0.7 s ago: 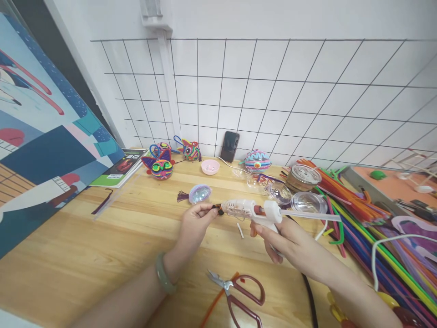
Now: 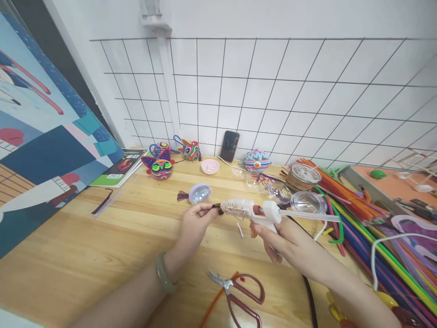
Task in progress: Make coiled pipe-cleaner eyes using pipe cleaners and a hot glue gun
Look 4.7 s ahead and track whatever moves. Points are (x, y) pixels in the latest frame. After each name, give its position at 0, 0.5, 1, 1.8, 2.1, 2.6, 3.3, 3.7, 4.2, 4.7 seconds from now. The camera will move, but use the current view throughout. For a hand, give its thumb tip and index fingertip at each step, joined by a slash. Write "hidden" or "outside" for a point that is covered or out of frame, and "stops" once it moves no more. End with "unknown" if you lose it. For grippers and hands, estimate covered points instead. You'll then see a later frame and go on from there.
right hand: (255, 226)/(262, 250) (255, 225)/(257, 246) (254, 227)/(260, 248) (255, 226)/(256, 240) (255, 228)/(256, 240) (255, 229)/(257, 244) (254, 228)/(257, 244) (254, 228)/(264, 250) (255, 228)/(259, 245) (254, 229)/(265, 252)

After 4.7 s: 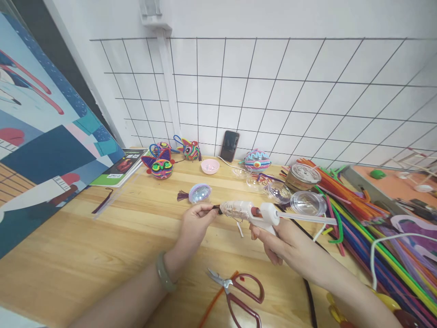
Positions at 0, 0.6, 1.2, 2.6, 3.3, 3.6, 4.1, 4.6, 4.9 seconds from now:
white hot glue gun: (252, 213) (251, 214) (253, 213) (254, 213) (254, 213) (255, 212) (244, 210) (239, 221) (239, 221)
right hand: (253, 228)/(265, 251) (253, 228)/(264, 250) (253, 228)/(264, 249) (254, 228)/(272, 257) (255, 227)/(271, 254) (255, 227)/(273, 255) (253, 219)/(249, 212) unknown

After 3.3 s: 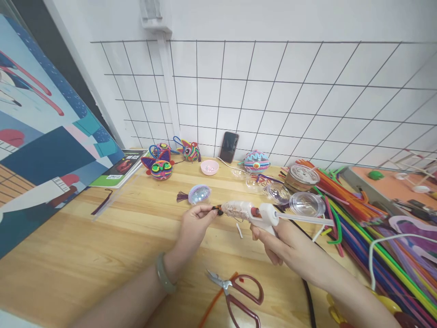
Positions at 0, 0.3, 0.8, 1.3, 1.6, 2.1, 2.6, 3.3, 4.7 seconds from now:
white hot glue gun: (252, 214) (253, 213) (242, 211) (234, 215) stops
black and orange coiled pipe-cleaner eye: (215, 209) (215, 209) (214, 207) (217, 208) (220, 210) (230, 219) (235, 228) (235, 228) (237, 232)
red pipe cleaner: hidden hidden (318, 241) (318, 241) (317, 237) (282, 263) (260, 267) (260, 269) (274, 269)
left hand: (219, 211)/(216, 209) (219, 211)/(216, 209) (217, 209)/(212, 207) (220, 210)/(215, 208) (223, 215)/(219, 212) (232, 221)/(227, 221) (241, 233)/(236, 232) (241, 234)/(238, 233) (242, 237)/(240, 237)
right hand: (254, 228)/(270, 255) (254, 228)/(272, 256) (252, 220)/(249, 213) unknown

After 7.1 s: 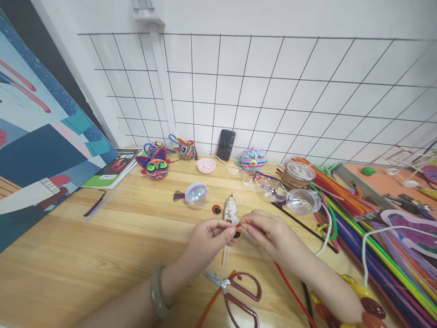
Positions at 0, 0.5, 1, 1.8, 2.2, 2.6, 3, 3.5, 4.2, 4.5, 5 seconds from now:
black and orange coiled pipe-cleaner eye: (236, 233) (236, 234) (235, 235) (236, 237) (235, 236) (235, 237) (232, 232) (228, 227) stops
red pipe cleaner: (280, 272) (280, 272) (280, 272) (280, 273) (281, 273) (279, 274) (270, 270) (246, 272) (231, 273) (227, 273) (213, 272)
left hand: (237, 230)/(237, 231) (238, 228)/(238, 230) (238, 227)/(238, 233) (238, 228)/(237, 233) (234, 224)/(239, 233) (237, 229)/(237, 236) (234, 225)/(234, 231) (231, 222)/(230, 226) (228, 220)/(229, 223) stops
right hand: (246, 227)/(242, 233) (246, 228)/(240, 232) (245, 227)/(239, 232) (245, 228)/(239, 234) (244, 228)/(239, 234) (243, 230)/(236, 235) (243, 228)/(235, 231) (237, 229)/(231, 230) (232, 228)/(230, 231) (231, 228)/(231, 231) (230, 224)/(230, 229)

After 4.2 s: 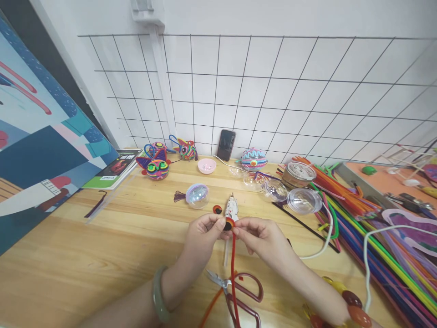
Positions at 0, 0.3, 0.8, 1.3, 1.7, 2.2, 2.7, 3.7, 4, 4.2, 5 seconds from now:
red pipe cleaner: (233, 273) (228, 273) (215, 273) (215, 273) (217, 274) (234, 274) (241, 276) (239, 275) (235, 274) (232, 274) (223, 273)
right hand: (233, 229)/(231, 231) (232, 228)/(232, 231) (231, 224)/(231, 230) (232, 225)/(230, 228) (231, 225)/(230, 229) (236, 225)/(236, 230) (238, 227)/(240, 232) (232, 230)/(233, 232) stops

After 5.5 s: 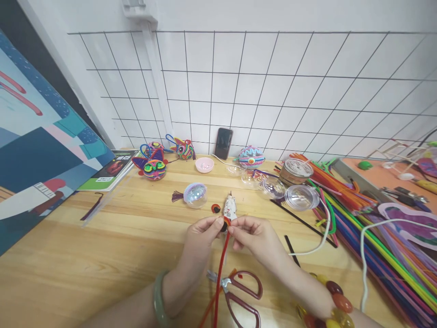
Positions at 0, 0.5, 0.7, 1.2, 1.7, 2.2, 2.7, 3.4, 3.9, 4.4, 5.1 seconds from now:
black and orange coiled pipe-cleaner eye: (224, 225) (223, 225) (224, 225) (226, 224) (230, 222) (233, 244) (230, 244) (223, 231) (220, 235) (216, 225) (219, 225)
red pipe cleaner: (220, 273) (219, 274) (219, 274) (220, 275) (229, 274) (250, 281) (248, 280) (236, 274) (272, 298) (239, 240) (251, 272)
left hand: (225, 220)/(226, 221) (225, 220)/(225, 221) (226, 221)/(226, 221) (225, 218)/(229, 223) (222, 212)/(230, 220) (238, 235)/(238, 242) (238, 236)/(236, 242) (230, 221)/(228, 229) (231, 224)/(229, 231) (223, 214)/(223, 222) (224, 216)/(224, 221)
right hand: (226, 227)/(228, 229) (226, 228)/(227, 231) (226, 228)/(229, 232) (229, 227)/(232, 229) (234, 226)/(237, 228) (241, 246)/(240, 247) (235, 246)/(239, 249) (226, 238)/(233, 243) (228, 238)/(221, 240) (231, 279)/(240, 298) (230, 234)/(223, 230)

